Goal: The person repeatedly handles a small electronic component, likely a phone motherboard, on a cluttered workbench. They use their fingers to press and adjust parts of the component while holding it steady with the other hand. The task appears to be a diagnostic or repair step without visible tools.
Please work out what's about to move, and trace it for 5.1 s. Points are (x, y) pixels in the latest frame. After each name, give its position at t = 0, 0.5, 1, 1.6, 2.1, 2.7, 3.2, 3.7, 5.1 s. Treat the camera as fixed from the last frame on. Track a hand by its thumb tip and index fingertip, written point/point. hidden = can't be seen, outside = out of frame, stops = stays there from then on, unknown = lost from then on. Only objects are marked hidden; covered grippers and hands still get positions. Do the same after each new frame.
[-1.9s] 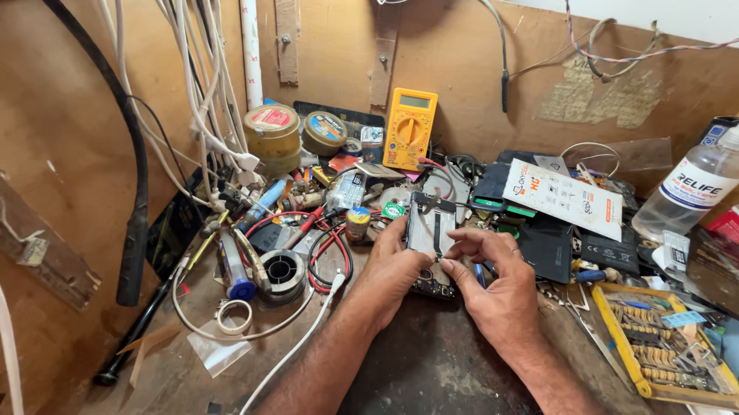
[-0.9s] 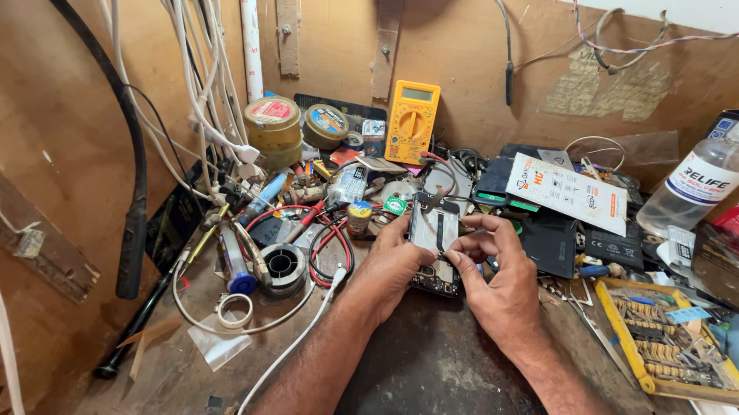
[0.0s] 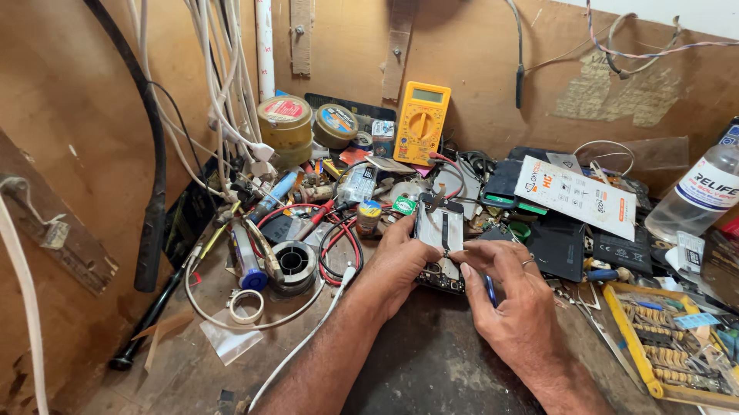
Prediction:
left hand: (439, 254)/(440, 216) (440, 251)/(437, 214) (440, 255)/(426, 221) (440, 251)/(424, 214) (439, 253)/(426, 214) (440, 256)/(427, 216) (441, 260)/(430, 217) (443, 255)/(440, 217) (435, 261)/(427, 223)
right hand: (467, 270)/(472, 248) (465, 280)/(464, 256) (463, 291)/(458, 256) (482, 278)/(487, 248) (469, 288)/(465, 254) (466, 291)/(460, 254) (473, 285)/(471, 251) (468, 287)/(463, 253) (455, 294)/(455, 251)

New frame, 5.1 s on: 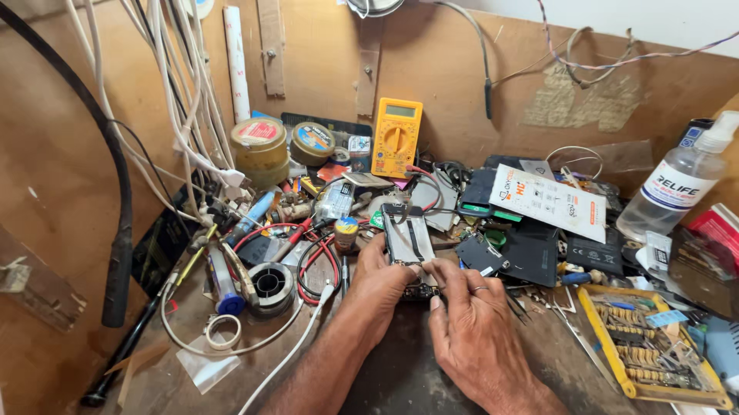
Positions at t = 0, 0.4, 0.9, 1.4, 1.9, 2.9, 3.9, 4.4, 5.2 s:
right hand: (437, 304)/(434, 261) (455, 290)/(450, 257) (444, 300)/(439, 256) (439, 312)/(433, 259) (462, 283)/(470, 251) (461, 277)/(462, 262) (464, 279)/(461, 266) (463, 238)/(459, 234) (436, 258)/(450, 232)

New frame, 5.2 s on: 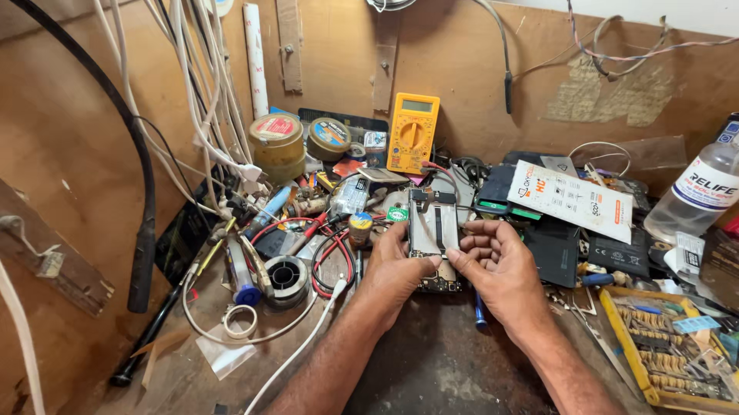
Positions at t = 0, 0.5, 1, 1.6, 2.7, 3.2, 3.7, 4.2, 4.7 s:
left hand: (438, 261)/(430, 221) (438, 262)/(430, 224) (437, 261)/(430, 231) (435, 260)/(426, 230) (435, 265)/(426, 229) (434, 263)/(426, 229) (436, 263)/(427, 231) (435, 265)/(426, 231) (432, 262)/(418, 230)
right hand: (451, 255)/(466, 229) (449, 253)/(465, 231) (445, 255)/(461, 231) (450, 256)/(457, 237) (449, 256)/(460, 236) (448, 256)/(458, 239) stops

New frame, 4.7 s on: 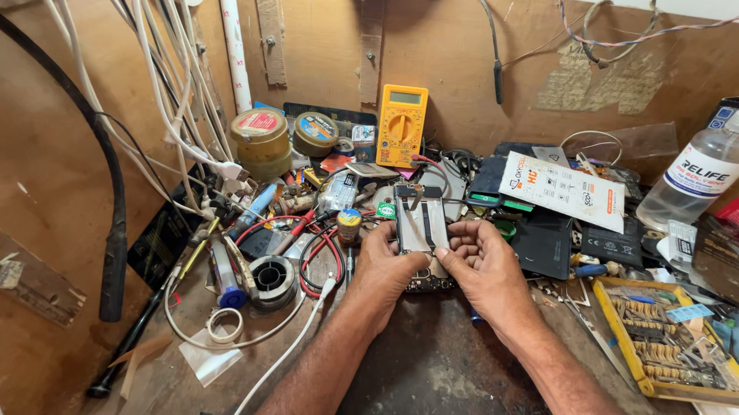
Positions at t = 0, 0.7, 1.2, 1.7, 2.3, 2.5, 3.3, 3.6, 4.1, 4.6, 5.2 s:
right hand: (439, 252)/(448, 234) (437, 254)/(445, 234) (437, 254)/(444, 235) (441, 252)/(444, 237) (439, 251)/(441, 235) (457, 249)/(460, 232) (446, 276)/(443, 247) (451, 272)/(449, 239) (454, 270)/(453, 239) (450, 270)/(447, 237) (444, 280)/(439, 243)

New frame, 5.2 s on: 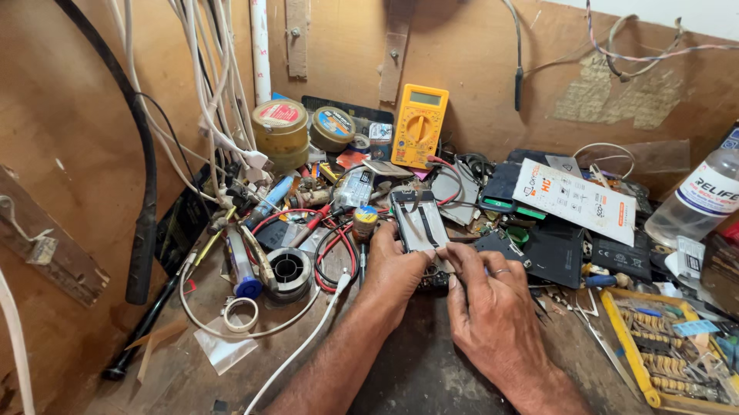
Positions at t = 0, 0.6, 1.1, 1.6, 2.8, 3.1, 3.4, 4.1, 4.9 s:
opened smartphone with exposed motherboard: (423, 236) (421, 239) (421, 239) (421, 239) (431, 227) (442, 222) (456, 232) (446, 271) (444, 269)
left hand: (433, 252)/(416, 223) (428, 253)/(412, 223) (428, 254)/(415, 225) (430, 255)/(411, 226) (432, 244)/(427, 219) (446, 243)/(436, 213) (390, 181)/(440, 202) (445, 257)/(445, 236) (438, 245)/(435, 223)
right hand: (453, 282)/(451, 245) (465, 282)/(460, 245) (463, 283)/(455, 250) (459, 288)/(454, 248) (479, 260)/(487, 244) (470, 258)/(483, 238) (505, 247)/(519, 232) (481, 223)/(486, 215) (465, 253)/(465, 234)

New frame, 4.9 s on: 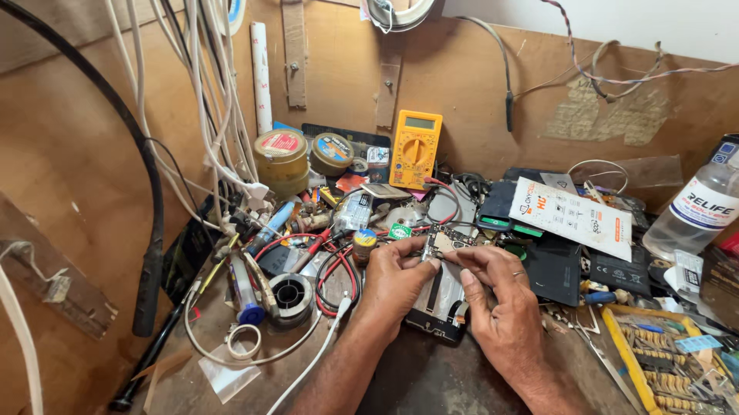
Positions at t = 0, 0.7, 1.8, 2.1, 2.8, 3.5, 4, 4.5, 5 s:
left hand: (439, 265)/(435, 242) (436, 262)/(430, 242) (431, 262)/(424, 246) (431, 265)/(430, 251) (429, 265)/(427, 252) (431, 263)/(422, 243) (430, 264)/(424, 245) (427, 268)/(428, 255) (440, 270)/(439, 245)
right hand: (465, 272)/(464, 253) (459, 278)/(458, 254) (450, 287)/(444, 255) (451, 294)/(444, 257) (450, 295)/(442, 257) (464, 285)/(463, 255) (454, 291)/(446, 256) (453, 297)/(442, 262) (472, 252)/(491, 229)

